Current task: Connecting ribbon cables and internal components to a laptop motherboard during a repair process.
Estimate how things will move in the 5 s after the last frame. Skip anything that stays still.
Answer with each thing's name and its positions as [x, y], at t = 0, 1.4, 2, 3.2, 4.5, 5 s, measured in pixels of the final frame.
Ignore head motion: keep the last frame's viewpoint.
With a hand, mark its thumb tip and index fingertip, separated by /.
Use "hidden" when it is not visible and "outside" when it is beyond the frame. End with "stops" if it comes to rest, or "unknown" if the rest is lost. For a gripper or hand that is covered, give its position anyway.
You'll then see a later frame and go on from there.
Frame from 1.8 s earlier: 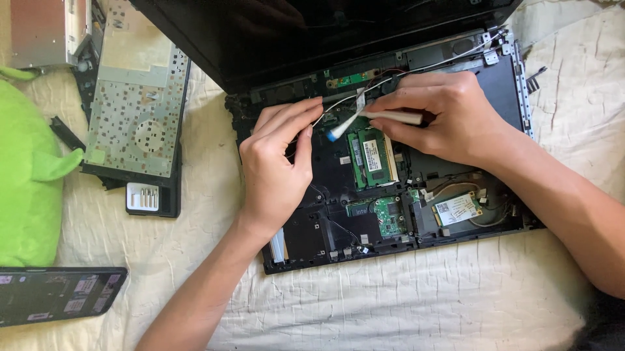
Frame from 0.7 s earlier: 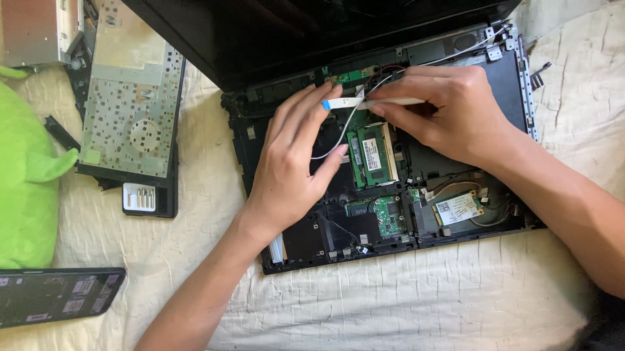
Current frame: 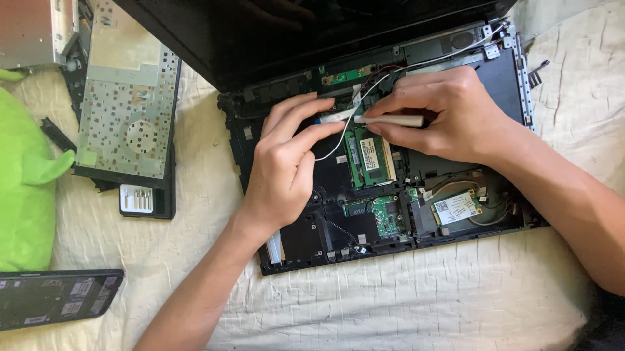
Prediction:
small white cleaning brush: [391, 120] [391, 109] [392, 115] [392, 110] [397, 107] [395, 105]
white ribbon cable with blue tip: [341, 115] [333, 95] stops
left hand: [302, 141]/[340, 124] [322, 132]/[323, 98] stops
right hand: [369, 127]/[365, 116] [368, 118]/[370, 106] [368, 125]/[368, 114] [370, 118]/[371, 109] [374, 114]/[373, 110] [371, 110]/[373, 105]

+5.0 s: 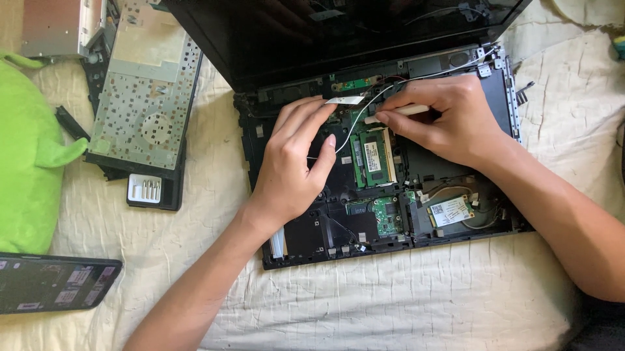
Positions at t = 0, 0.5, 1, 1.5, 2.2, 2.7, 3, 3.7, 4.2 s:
right hand: [377, 115]/[378, 111] [378, 111]/[379, 107] [377, 110]/[378, 106] [381, 110]/[381, 106] [383, 107]/[385, 108] stops

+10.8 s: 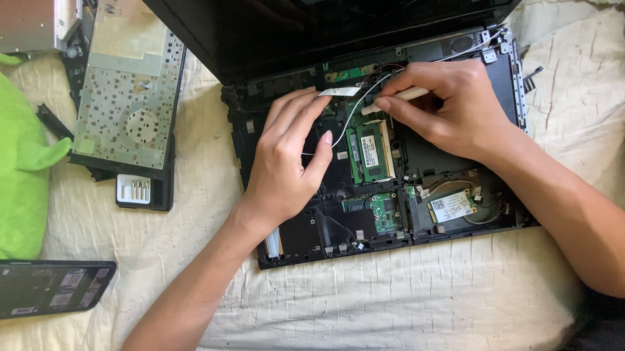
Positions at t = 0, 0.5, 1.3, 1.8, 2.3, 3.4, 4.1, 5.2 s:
small white cleaning brush: [398, 98] [402, 97] [404, 100] [404, 98] [404, 98] [402, 100] [400, 101] [388, 105]
left hand: [328, 130]/[329, 94] [328, 130]/[329, 94] [329, 130]/[328, 96] [327, 131]/[328, 94] [331, 132]/[329, 95] [330, 131]/[331, 96] [319, 122]/[328, 93] [314, 119]/[329, 97]
right hand: [377, 99]/[380, 98] [380, 98]/[384, 97] [382, 100]/[388, 102] [383, 101]/[387, 98] [384, 99]/[389, 99] [381, 106]/[391, 103] [380, 108]/[388, 102] [370, 114]/[368, 102]

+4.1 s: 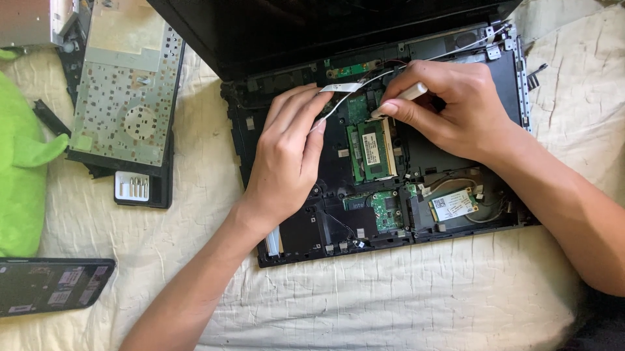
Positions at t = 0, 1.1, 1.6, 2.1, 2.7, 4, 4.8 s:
small white cleaning brush: [402, 98] [391, 103] [392, 110] [397, 105] [378, 142] [381, 130] [383, 132]
white ribbon cable with blue tip: [341, 87] [341, 86] [341, 86] [342, 87] [344, 88] [354, 92] [352, 106]
thin white antenna wire: [369, 81] [368, 81] [368, 82] [368, 81] [370, 80] [391, 75] [382, 79]
left hand: [321, 119]/[330, 90] [315, 116]/[331, 94] [315, 116]/[331, 94] [317, 117]/[332, 94] [320, 117]/[333, 95] [331, 118]/[344, 103] [338, 127]/[347, 116]
right hand: [382, 105]/[390, 100] [373, 111]/[371, 99] [373, 120]/[371, 108] [375, 110]/[376, 108] [355, 143]/[366, 133] [363, 150]/[367, 138] [364, 150]/[365, 141]

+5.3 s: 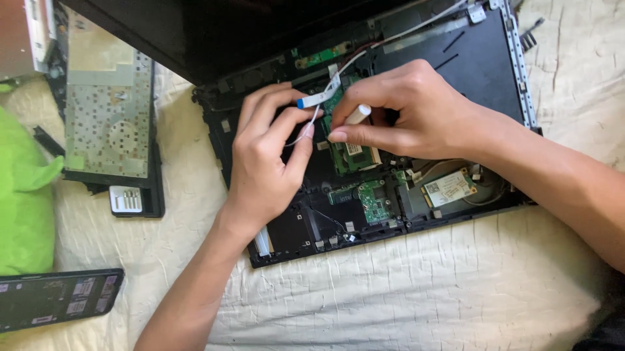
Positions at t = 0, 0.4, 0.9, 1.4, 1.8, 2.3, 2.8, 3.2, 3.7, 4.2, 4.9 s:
small white cleaning brush: [352, 120] [353, 121] [389, 183] [455, 192] [412, 214] [384, 207] hidden hidden hidden hidden hidden
right hand: [333, 141]/[338, 133] [334, 142]/[339, 134] [342, 211]/[365, 192] [426, 202]/[428, 193] [397, 212]/[389, 195] [395, 218]/[383, 196] [388, 212]/[379, 195] [388, 214]/[379, 193] [388, 212]/[380, 194] [387, 212]/[378, 193] [392, 212]/[382, 192]

